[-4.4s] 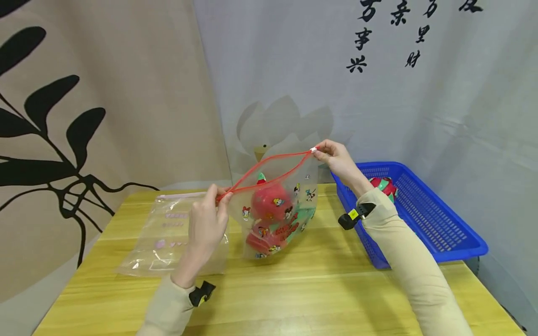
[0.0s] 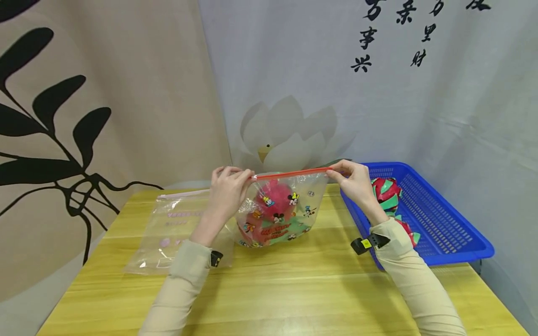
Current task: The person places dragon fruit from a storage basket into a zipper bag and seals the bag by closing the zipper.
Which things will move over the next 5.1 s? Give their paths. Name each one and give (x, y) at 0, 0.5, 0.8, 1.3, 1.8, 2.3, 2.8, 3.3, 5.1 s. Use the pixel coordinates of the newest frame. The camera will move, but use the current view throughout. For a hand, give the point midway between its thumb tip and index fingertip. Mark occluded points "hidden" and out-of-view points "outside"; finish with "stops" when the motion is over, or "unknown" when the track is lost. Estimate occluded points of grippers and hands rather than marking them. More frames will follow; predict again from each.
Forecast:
cartoon-printed red-zipper bag of dragon fruit: (276, 210) (277, 210) (277, 210) (282, 211) (284, 217) (285, 226) (282, 227) (282, 220) (291, 214)
left hand: (250, 177) (232, 179) (222, 182) (237, 196) (252, 205) (248, 194) (255, 201) (256, 193) (147, 217)
right hand: (322, 171) (325, 172) (326, 174) (321, 184) (309, 202) (308, 196) (305, 196) (310, 192) (220, 215)

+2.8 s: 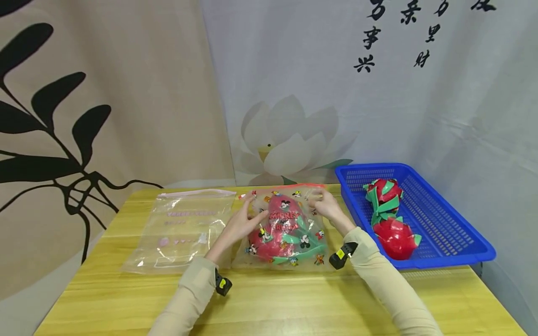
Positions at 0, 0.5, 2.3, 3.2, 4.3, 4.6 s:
cartoon-printed red-zipper bag of dragon fruit: (284, 228) (284, 221) (293, 218) stops
clear pink-zipper bag: (182, 231) (182, 231) (188, 231) (184, 238) (212, 203) (230, 199)
left hand: (256, 201) (256, 193) (146, 216) (132, 228) (155, 194) (175, 193)
right hand: (306, 197) (311, 193) (221, 214) (220, 222) (251, 195) (274, 193)

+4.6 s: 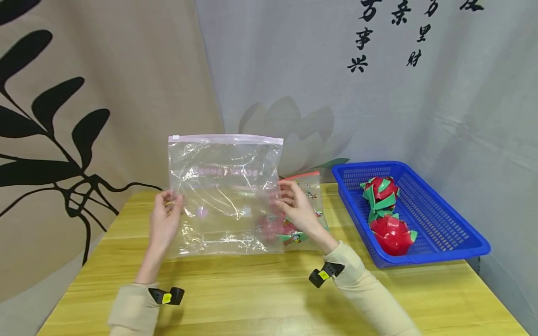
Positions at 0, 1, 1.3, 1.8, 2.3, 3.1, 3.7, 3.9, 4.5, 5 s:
clear pink-zipper bag: (225, 195) (250, 215) (253, 218) (254, 219) (258, 219) (258, 233) (262, 229) (260, 227) (239, 219) (233, 209)
left hand: (174, 194) (195, 185) (221, 175) (227, 170) (224, 173) (236, 181) (218, 185) (213, 182) (213, 173) (211, 167)
right hand: (271, 192) (295, 211) (294, 214) (294, 216) (301, 184) (264, 188) (272, 175) (267, 176) (254, 177) (250, 170)

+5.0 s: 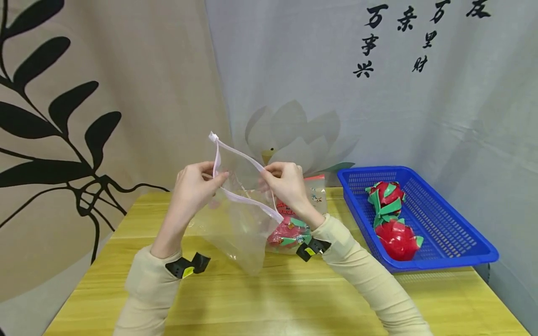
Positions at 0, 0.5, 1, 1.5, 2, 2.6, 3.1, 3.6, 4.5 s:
clear pink-zipper bag: (239, 210) (234, 206) (232, 215) (241, 224) (239, 215) (246, 219) (246, 224) stops
left hand: (218, 169) (186, 176) (204, 170) (212, 179) (210, 169) (224, 167) (228, 170) stops
right hand: (256, 172) (270, 168) (263, 177) (266, 182) (269, 177) (279, 179) (354, 193) (380, 226) unknown

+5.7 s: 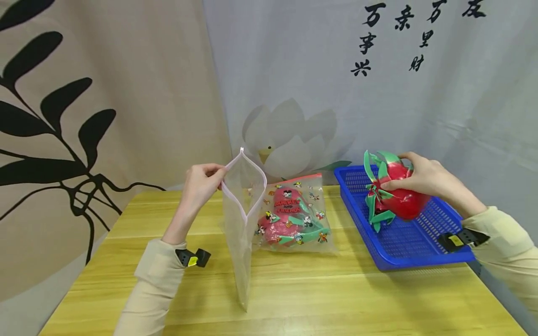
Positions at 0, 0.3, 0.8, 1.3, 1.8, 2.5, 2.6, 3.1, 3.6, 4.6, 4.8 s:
clear pink-zipper bag: (242, 226) (242, 225) (246, 224) (244, 227) (242, 229) (237, 227) (235, 227) (224, 211) (217, 210) (217, 206) (219, 206)
red dragon fruit with green leaves: (402, 189) (367, 171) (305, 154) (263, 148) (256, 166) (260, 181) (260, 175) (270, 187) (271, 195) (260, 185) (255, 188)
left hand: (223, 169) (224, 168) (229, 167) (231, 167) (225, 163) (220, 163) (221, 164) (213, 158) (203, 160) (227, 169) (229, 170)
right hand: (385, 171) (360, 150) (306, 133) (265, 126) (253, 147) (252, 160) (255, 153) (256, 165) (251, 181) (245, 167) (241, 168)

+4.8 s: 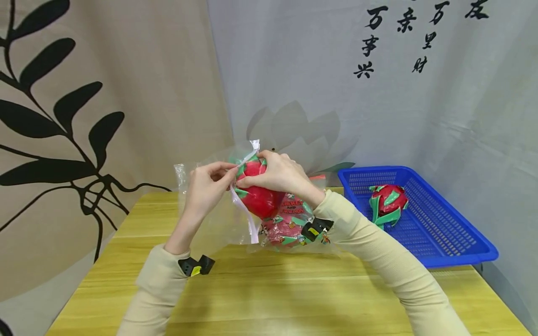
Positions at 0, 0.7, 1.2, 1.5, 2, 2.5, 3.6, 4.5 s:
red dragon fruit with green leaves: (258, 187) (261, 186) (256, 186) (252, 188) (253, 188) (251, 191) (247, 198) (254, 200)
left hand: (233, 170) (231, 176) (228, 171) (225, 168) (225, 173) (226, 176) (219, 178) (223, 174)
right hand: (245, 168) (250, 168) (248, 166) (244, 166) (246, 170) (243, 176) (237, 184) (241, 190)

